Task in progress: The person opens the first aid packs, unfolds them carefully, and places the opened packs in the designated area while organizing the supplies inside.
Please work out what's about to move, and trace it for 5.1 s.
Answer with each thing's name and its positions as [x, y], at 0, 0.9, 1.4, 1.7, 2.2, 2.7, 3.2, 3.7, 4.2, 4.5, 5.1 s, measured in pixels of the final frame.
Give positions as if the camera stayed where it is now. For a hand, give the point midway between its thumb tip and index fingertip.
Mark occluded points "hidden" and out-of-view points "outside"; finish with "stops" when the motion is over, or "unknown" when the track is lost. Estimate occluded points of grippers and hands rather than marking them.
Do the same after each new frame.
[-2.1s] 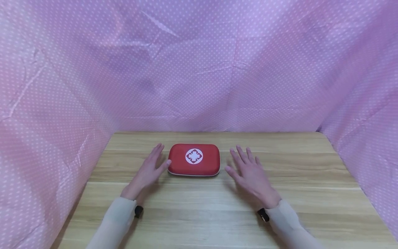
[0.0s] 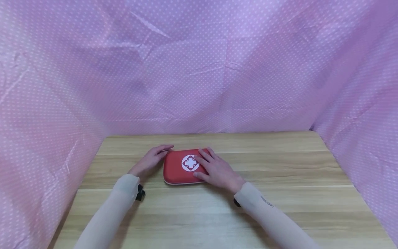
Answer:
left hand: [168, 150] [164, 152] [162, 153] [160, 156] [157, 161] [156, 166] [155, 170] [155, 174] [155, 179] [155, 181] [157, 186]

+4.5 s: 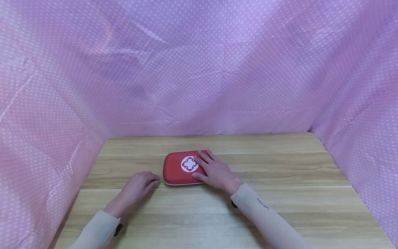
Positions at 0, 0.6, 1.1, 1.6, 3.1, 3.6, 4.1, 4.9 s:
red zippered first aid case: [189, 167] [190, 168] [190, 168] [190, 168] [201, 171] [204, 173] stops
left hand: [156, 184] [158, 188] [161, 193] [164, 196] [171, 173] [178, 165] [184, 161] [186, 159]

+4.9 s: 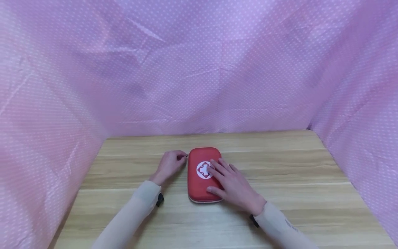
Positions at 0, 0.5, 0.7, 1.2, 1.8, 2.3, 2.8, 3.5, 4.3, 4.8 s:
left hand: [185, 158] [184, 158] [184, 158] [183, 163] [183, 167] [183, 170] [182, 173] [182, 176] [181, 181] [181, 183]

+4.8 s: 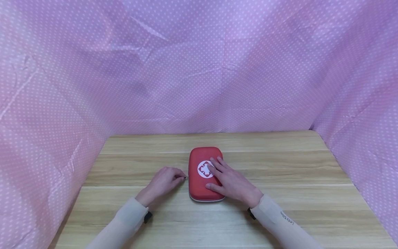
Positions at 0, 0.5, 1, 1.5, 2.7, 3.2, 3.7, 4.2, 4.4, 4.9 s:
red zippered first aid case: [206, 173] [206, 173] [206, 173] [206, 173] [206, 172] [206, 173] [208, 172] [215, 178] [217, 180] [220, 180]
left hand: [183, 182] [182, 184] [182, 188] [182, 192] [183, 199] [181, 189] [179, 179] [185, 175] [187, 174] [190, 171]

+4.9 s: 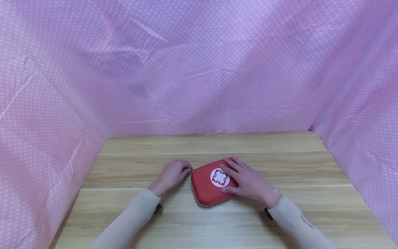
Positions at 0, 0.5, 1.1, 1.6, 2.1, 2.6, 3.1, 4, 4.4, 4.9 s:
left hand: [189, 172] [187, 174] [184, 179] [184, 183] [184, 185] [184, 185] [186, 186] [187, 195] [190, 200] [195, 204]

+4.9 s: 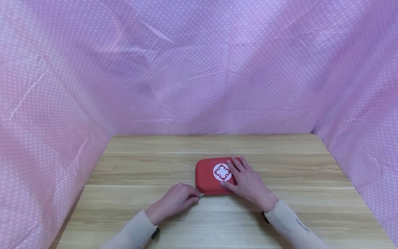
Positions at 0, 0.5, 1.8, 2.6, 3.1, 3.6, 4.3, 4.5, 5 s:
left hand: [198, 202] [200, 203] [206, 165] [203, 170] [199, 180] [200, 183] [199, 171] [198, 167] [203, 161]
right hand: [224, 175] [224, 175] [224, 174] [231, 169] [230, 163] [226, 161] [227, 160] [228, 162] [225, 168]

